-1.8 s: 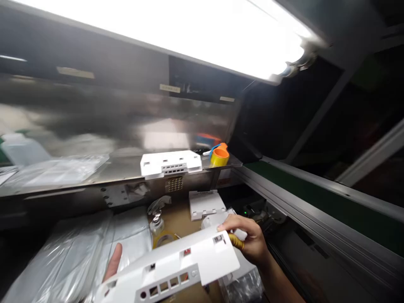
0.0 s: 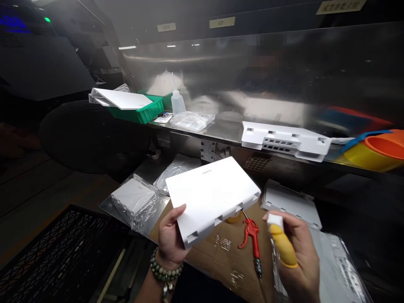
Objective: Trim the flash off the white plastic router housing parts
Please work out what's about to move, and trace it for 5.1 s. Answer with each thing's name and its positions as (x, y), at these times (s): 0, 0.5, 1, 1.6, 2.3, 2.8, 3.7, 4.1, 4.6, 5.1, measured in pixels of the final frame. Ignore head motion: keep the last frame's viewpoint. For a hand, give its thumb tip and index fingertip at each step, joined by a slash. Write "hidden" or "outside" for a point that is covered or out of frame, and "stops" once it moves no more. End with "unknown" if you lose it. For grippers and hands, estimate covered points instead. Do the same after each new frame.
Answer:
white plastic router housing: (212, 198) (227, 220) (225, 225) (236, 223) (241, 219) (233, 226) (199, 211) (169, 204) (168, 199) (182, 200)
small white wiping pad: (275, 221) hidden hidden (293, 219) (302, 231) (296, 236) (251, 189) (229, 187) (227, 187) (169, 240)
left hand: (185, 203)/(193, 189) (159, 211)/(193, 202) (203, 217)/(200, 212) (212, 235)/(217, 232) (164, 200)/(191, 182) (198, 201)/(218, 199) (175, 197)/(184, 196) (160, 212)/(158, 196) (149, 194)/(161, 189) (167, 190)/(180, 185)
right hand: (273, 229)/(274, 214) (284, 225)/(278, 210) (288, 221)/(287, 210) (300, 222)/(281, 220) (304, 223)/(292, 226) (298, 234)/(289, 227) (253, 192)/(253, 188) (228, 185)/(230, 184) (231, 186)/(227, 186) (177, 246)/(170, 239)

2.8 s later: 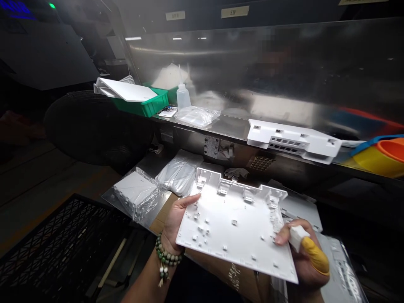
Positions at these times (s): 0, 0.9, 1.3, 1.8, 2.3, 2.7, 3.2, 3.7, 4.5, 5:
white plastic router housing: (235, 223) (200, 207) (171, 198) (170, 193) (184, 195) (187, 195) (188, 196) (176, 204) (185, 227) (196, 212)
small white wiping pad: (298, 237) (253, 188) (231, 184) (228, 185) (171, 234) (178, 233) (208, 215) (231, 205) (229, 192) (211, 203)
left hand: (201, 197)/(221, 196) (177, 192)/(186, 191) (162, 206)/(160, 190) (152, 188)/(164, 183) (170, 185)/(182, 180) (174, 186)/(181, 178) (162, 189)/(179, 178) (145, 195)/(162, 183) (160, 217)/(151, 199) (201, 215)/(202, 198)
right hand: (301, 234)/(291, 227) (255, 191)/(255, 187) (229, 183)/(231, 182) (232, 184)/(228, 184) (178, 240)/(172, 232) (187, 239)/(181, 231) (214, 222)/(209, 216) (237, 211)/(231, 203) (242, 197)/(234, 190) (219, 208)/(214, 201)

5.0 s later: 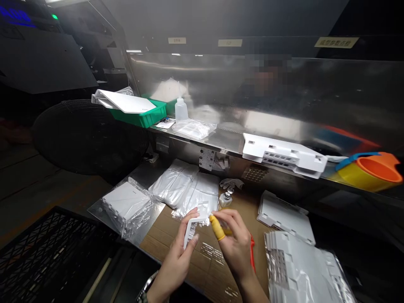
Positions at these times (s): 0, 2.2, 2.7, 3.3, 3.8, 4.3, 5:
white plastic router housing: (193, 229) hidden hidden (182, 265) (254, 273) (245, 266) (215, 234)
red air blow gun: (252, 247) outside (168, 299) (251, 260) stops
right hand: (216, 225)/(211, 218) outside outside (234, 258)/(235, 253) outside/(287, 297) (270, 298)/(272, 288) (222, 251)/(230, 243)

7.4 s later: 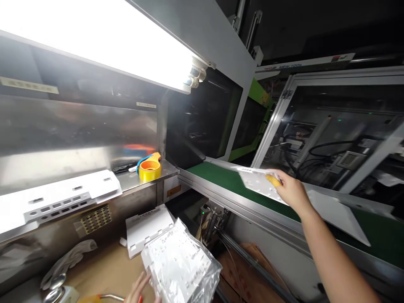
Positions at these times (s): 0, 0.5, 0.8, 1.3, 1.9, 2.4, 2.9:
white plastic router housing: (262, 183) outside hidden hidden hidden hidden hidden
right hand: (277, 172)/(273, 174) (127, 289)/(115, 284) outside outside outside outside outside

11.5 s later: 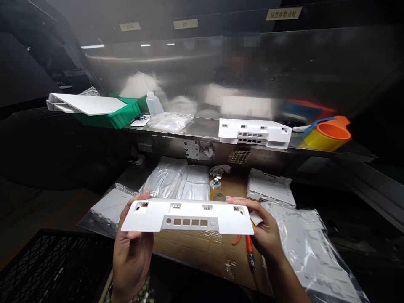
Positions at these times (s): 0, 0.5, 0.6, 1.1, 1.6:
white plastic router housing: (188, 216) (196, 222) (198, 224) (184, 207) (184, 218)
small white wiping pad: (256, 218) (263, 216) (265, 215) (270, 214) (244, 211)
left hand: (128, 226)/(144, 197) (114, 242)/(134, 203) (110, 220)/(144, 197) (115, 209)/(156, 188) (151, 223)/(156, 203)
right hand: (235, 216)/(235, 203) (239, 221)/(238, 207) (243, 226)/(239, 212) (252, 211)/(257, 203) (236, 213)/(233, 210)

